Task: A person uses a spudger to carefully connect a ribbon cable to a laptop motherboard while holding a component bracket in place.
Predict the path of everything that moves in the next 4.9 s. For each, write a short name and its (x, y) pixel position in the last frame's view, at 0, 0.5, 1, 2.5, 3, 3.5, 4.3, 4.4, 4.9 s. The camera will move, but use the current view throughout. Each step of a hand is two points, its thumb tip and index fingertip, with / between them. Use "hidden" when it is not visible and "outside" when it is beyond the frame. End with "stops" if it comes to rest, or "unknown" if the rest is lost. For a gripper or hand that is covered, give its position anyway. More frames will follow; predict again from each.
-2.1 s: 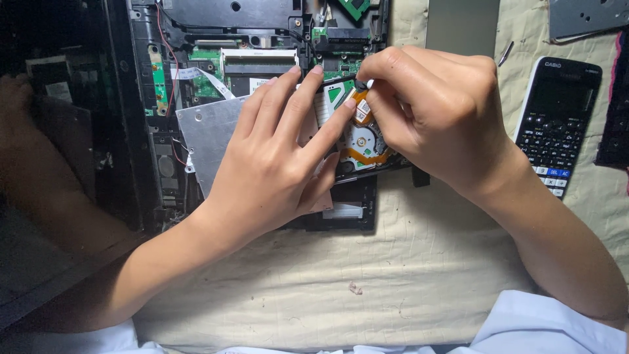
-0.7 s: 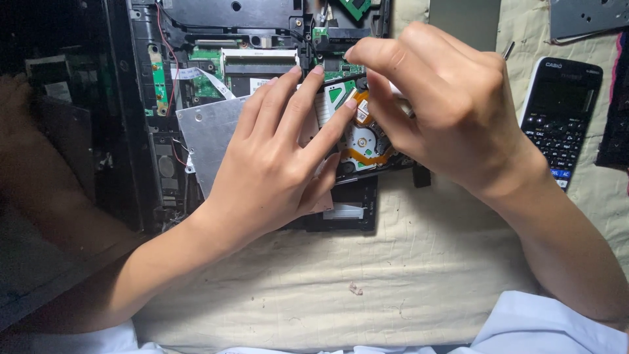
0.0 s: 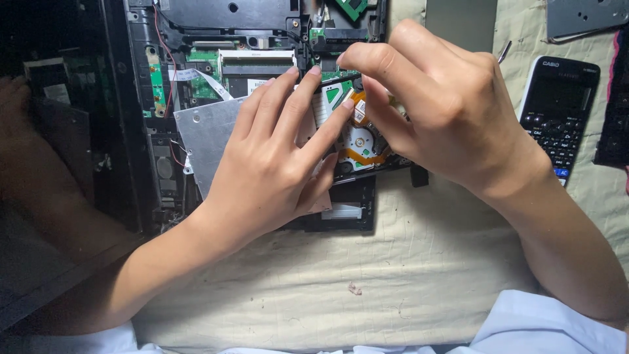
right hand: (368, 69)/(351, 61) (370, 80)/(367, 81) (372, 69)/(355, 69) (375, 75)/(344, 48) (375, 77)/(344, 52) (370, 79)/(346, 53) (371, 69)/(352, 38) (371, 73)/(349, 40) (369, 66)/(357, 60)

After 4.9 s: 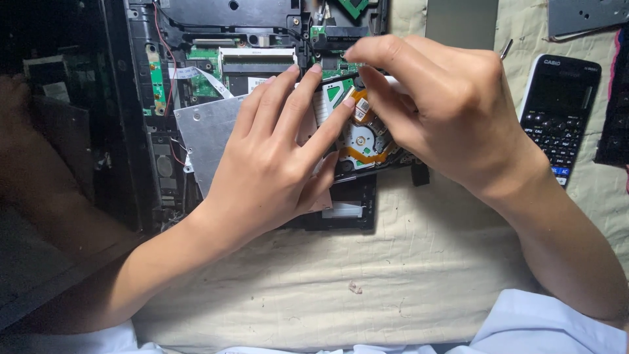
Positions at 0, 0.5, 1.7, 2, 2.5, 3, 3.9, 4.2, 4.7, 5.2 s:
right hand: (368, 64)/(356, 58) (372, 70)/(351, 46) (373, 72)/(345, 48) (369, 74)/(349, 52) (370, 74)/(351, 58) (367, 73)/(352, 61) (362, 75)/(353, 65) (360, 69)/(356, 66) (369, 62)/(361, 66) (370, 60)/(362, 69)

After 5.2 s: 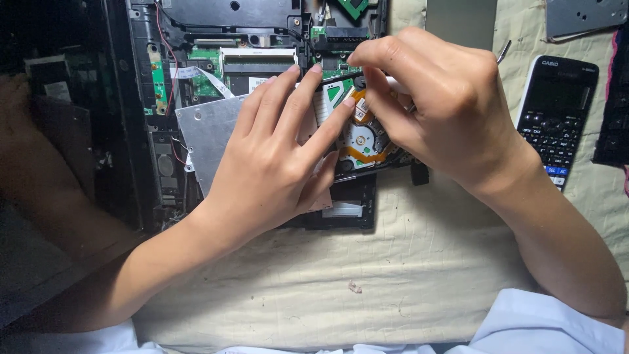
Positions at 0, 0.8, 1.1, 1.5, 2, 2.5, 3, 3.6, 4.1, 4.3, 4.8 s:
right hand: (370, 60)/(362, 69) (372, 64)/(358, 61) (371, 65)/(355, 57) (368, 65)/(353, 55) (367, 59)/(364, 67) (379, 66)/(364, 66) (379, 66)/(364, 66) (374, 60)/(359, 49) (370, 69)/(358, 53) (366, 56)/(368, 65) (370, 56)/(367, 63)

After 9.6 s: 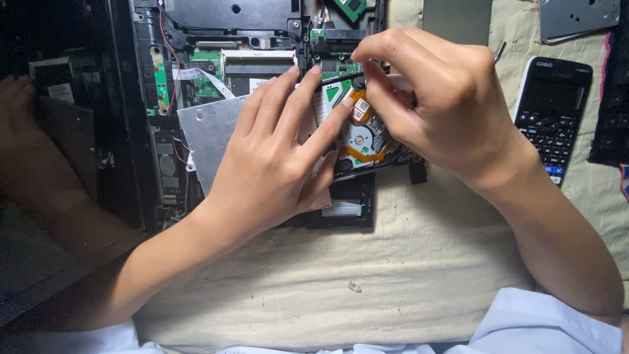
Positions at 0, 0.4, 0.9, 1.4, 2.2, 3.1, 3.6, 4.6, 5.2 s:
white spudger tool: (399, 82) (399, 81) (399, 82) (399, 82) (394, 121) (391, 118) (387, 117) (379, 121) (387, 118)
left hand: (333, 147)/(346, 101) (332, 148)/(347, 102) (332, 147)/(345, 102) (332, 149)/(346, 103) (329, 149)/(349, 98) (329, 150)/(346, 98) (329, 149)/(345, 99) (333, 148)/(335, 111) (329, 150)/(349, 96)
right hand: (370, 58)/(365, 65) (371, 59)/(366, 68) (370, 60)/(365, 66) (370, 60)/(367, 69) (369, 107)/(366, 102) (371, 115)/(365, 102) (368, 117)/(356, 98) (382, 116)/(346, 104) (382, 122)/(359, 100)

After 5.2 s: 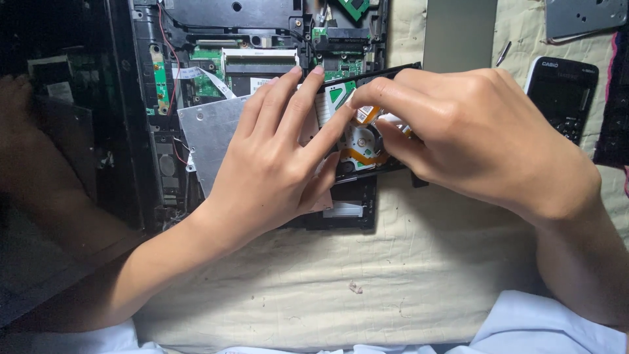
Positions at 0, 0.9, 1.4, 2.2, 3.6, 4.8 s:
white spudger tool: (391, 119) (414, 96) (399, 106) (383, 125) (388, 123) (389, 122)
right hand: (385, 123)/(363, 101) (409, 104)/(385, 78) (392, 113)/(377, 93) (378, 127)/(361, 115) (379, 128)/(359, 111) (380, 129)/(358, 107)

